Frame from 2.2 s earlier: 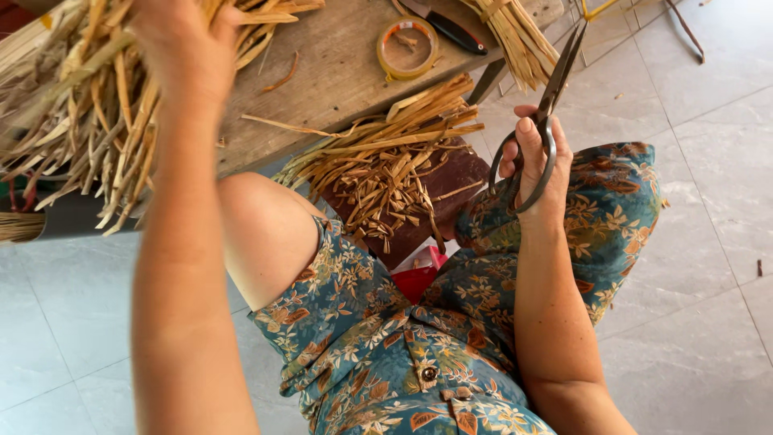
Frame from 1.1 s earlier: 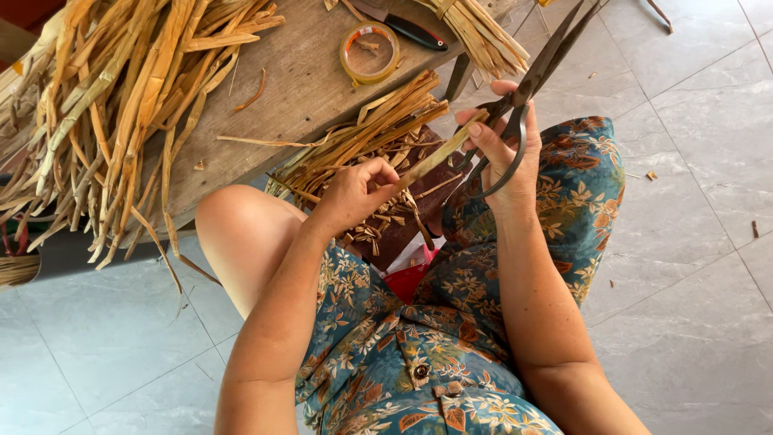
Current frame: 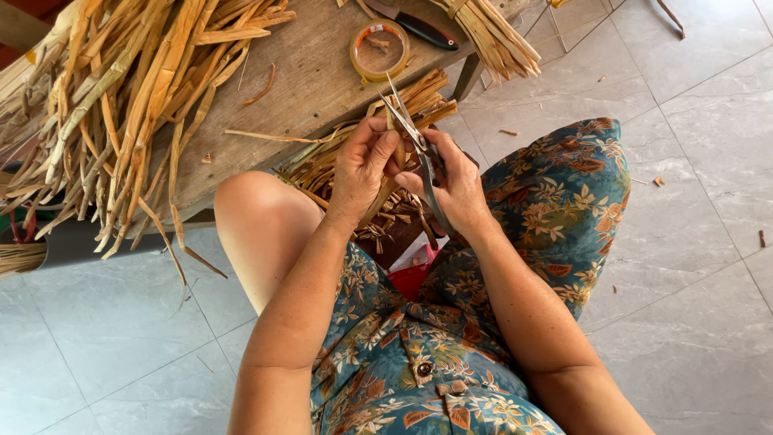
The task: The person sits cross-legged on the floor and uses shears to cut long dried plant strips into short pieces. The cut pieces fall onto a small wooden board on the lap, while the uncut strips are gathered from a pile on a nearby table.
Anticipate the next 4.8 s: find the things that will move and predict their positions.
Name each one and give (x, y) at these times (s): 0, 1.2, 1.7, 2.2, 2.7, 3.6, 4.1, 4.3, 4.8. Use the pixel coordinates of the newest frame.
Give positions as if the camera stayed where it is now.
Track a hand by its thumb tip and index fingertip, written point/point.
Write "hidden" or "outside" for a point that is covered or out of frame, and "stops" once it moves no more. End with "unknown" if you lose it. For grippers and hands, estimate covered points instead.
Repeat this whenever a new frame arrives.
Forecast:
large black metal shears: (423, 150) (435, 145) (614, 105) (523, 120) (449, 136) (480, 118) (503, 104) (506, 98) (538, 93)
long dried plant strip: (389, 179) (405, 175) (487, 145) (383, 192) (350, 162) (316, 196) (325, 206) (322, 205) outside
left hand: (392, 134)/(400, 135) (410, 147)/(416, 138) (389, 141)/(416, 132) (294, 108)/(313, 101) (365, 147)/(370, 140) (279, 123)/(230, 100) (385, 179)/(385, 162) (380, 183)/(380, 178) outside
right hand: (396, 179)/(420, 133) (408, 162)/(417, 135) (581, 106)/(592, 85) (499, 115)/(513, 86) (424, 159)/(443, 117) (456, 128)/(460, 116) (484, 109)/(483, 102) (485, 103)/(485, 98) (527, 96)/(513, 92)

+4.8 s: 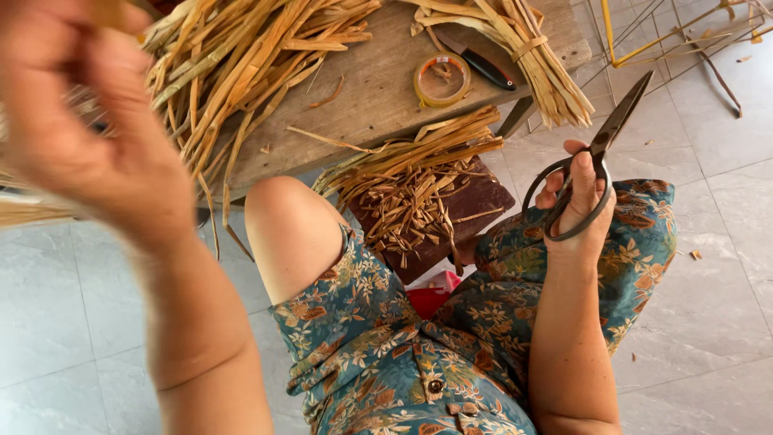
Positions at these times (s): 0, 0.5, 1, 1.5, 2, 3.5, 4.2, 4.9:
large black metal shears: (594, 152) (590, 159) (580, 159) (583, 158) (588, 155) (466, 178) (454, 183) (487, 178)
long dried plant strip: hidden hidden hidden (450, 159) (463, 203) (428, 204) (428, 204) (441, 218)
left hand: (124, 56)/(133, 44) (357, 93)/(357, 64) (401, 158)/(401, 156) (419, 172)/(416, 168) (443, 219)/(443, 208) (430, 155)/(433, 152) (432, 155)/(431, 160) (452, 178)/(453, 178)
right hand: (584, 153)/(570, 147) (580, 160)/(566, 153) (571, 160)/(557, 154) (559, 157)/(564, 145) (533, 172)/(563, 142) (436, 211)/(468, 165) (426, 211)/(461, 173) (465, 183)/(476, 168)

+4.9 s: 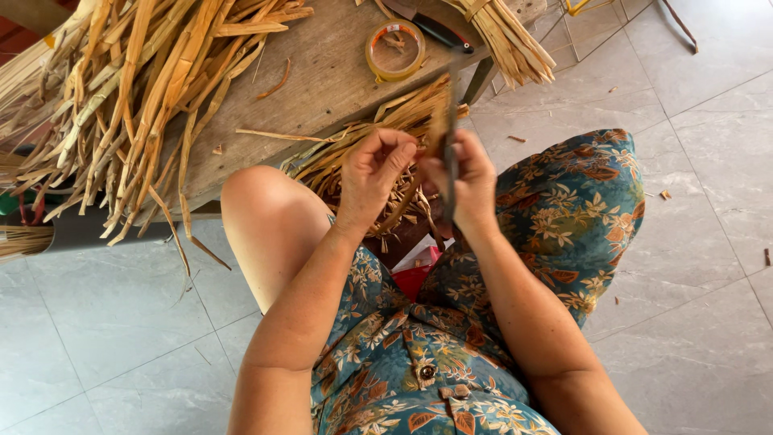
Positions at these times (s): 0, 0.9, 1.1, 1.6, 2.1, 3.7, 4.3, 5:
large black metal shears: (449, 147) (572, 114) (454, 132) (452, 141) (461, 142) (549, 107) (517, 116) (536, 121)
long dried plant strip: (408, 196) (388, 171) (364, 185) (370, 166) (368, 182) hidden hidden hidden
left hand: (413, 153)/(415, 152) (277, 119)/(295, 105) (299, 118)/(318, 114) (355, 131)/(360, 133) (337, 126)/(341, 123) unknown
right hand: (428, 156)/(437, 139) (534, 116)/(551, 103) (437, 153)/(451, 127) (429, 166)/(446, 134) (437, 161)/(445, 143) (542, 113)/(521, 111) (506, 119)/(493, 119) (479, 140)/(506, 111)

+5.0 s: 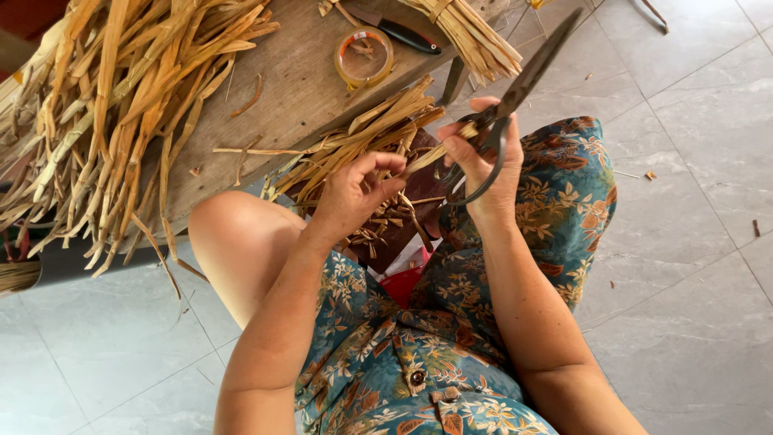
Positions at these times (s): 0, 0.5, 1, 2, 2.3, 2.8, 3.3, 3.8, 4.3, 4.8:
large black metal shears: (501, 114) (459, 128) (406, 147) (417, 153) (458, 119) (596, 93) (504, 104) (444, 128) (469, 124) (498, 103)
long dried plant strip: (413, 167) (404, 160) (383, 163) (384, 172) (405, 161) (419, 143) (336, 177) (329, 197) (320, 207) (311, 200)
left hand: (405, 186)/(401, 166) (416, 168)/(415, 156) (378, 137)/(379, 139) (383, 136)/(384, 141) (401, 154)/(407, 164) (297, 119)/(315, 107) (192, 126)/(207, 104) (337, 161)/(340, 148) (312, 152)/(308, 142) (400, 186)/(396, 173)
right hand: (447, 137)/(471, 106) (424, 154)/(444, 120) (381, 188)/(408, 134) (387, 169)/(401, 151) (429, 133)/(439, 125) (561, 94)/(579, 79) (485, 105)/(490, 92) (418, 154)/(433, 118) (445, 136)/(450, 135) (478, 105)/(475, 107)

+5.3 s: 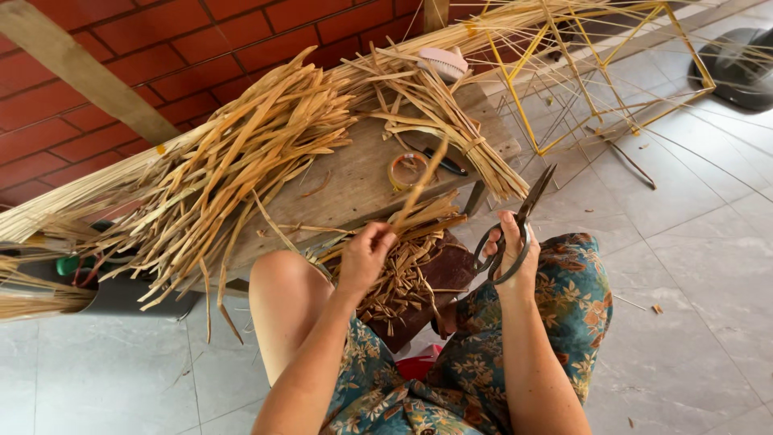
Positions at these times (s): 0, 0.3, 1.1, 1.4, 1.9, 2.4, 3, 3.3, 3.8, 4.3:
large black metal shears: (521, 217) (511, 220) (535, 194) (545, 212) (521, 215) (500, 224) (459, 236) (432, 245) (439, 251) (462, 241)
long dried plant strip: (389, 232) (309, 202) hidden hidden hidden hidden hidden hidden hidden hidden
long dried plant strip: hidden hidden hidden hidden (423, 233) (439, 257) (412, 251) (412, 245) (426, 247) (434, 250)
left hand: (393, 236)/(392, 232) (314, 218)/(318, 218) (308, 138)/(298, 122) (393, 220)/(394, 214) (444, 230)/(439, 219) (435, 267)/(439, 259) (414, 234)/(412, 237) (413, 233)/(409, 237) (427, 235)/(420, 243) (433, 247)/(433, 246)
right hand: (506, 213)/(503, 215) (497, 215)/(495, 217) (526, 199)/(513, 190) (537, 213)/(523, 208) (506, 217)/(502, 212) (455, 241)/(478, 216) (433, 251)/(445, 225) (407, 267)/(430, 238) (418, 265)/(430, 252) (438, 246)/(442, 241)

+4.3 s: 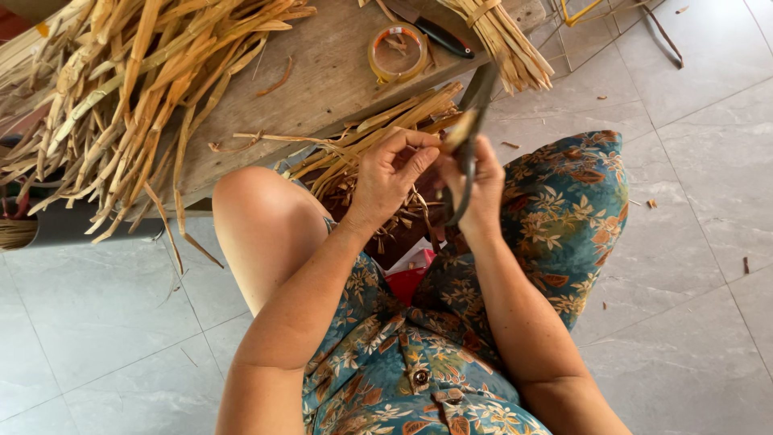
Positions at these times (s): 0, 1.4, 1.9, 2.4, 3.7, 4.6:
large black metal shears: (466, 143) (460, 140) (477, 141) (504, 123) (539, 117) (527, 122)
long dried plant strip: (432, 155) (374, 236) (367, 225) (374, 208) hidden hidden
left hand: (433, 151)/(431, 150) (382, 151)/(377, 143) (353, 141)/(359, 141) (392, 189)/(390, 187) unknown
right hand: (437, 150)/(442, 143) (435, 168)/(457, 130) (454, 152)/(461, 144) (481, 130)/(484, 124) (516, 121)/(516, 116) (499, 124)/(506, 113)

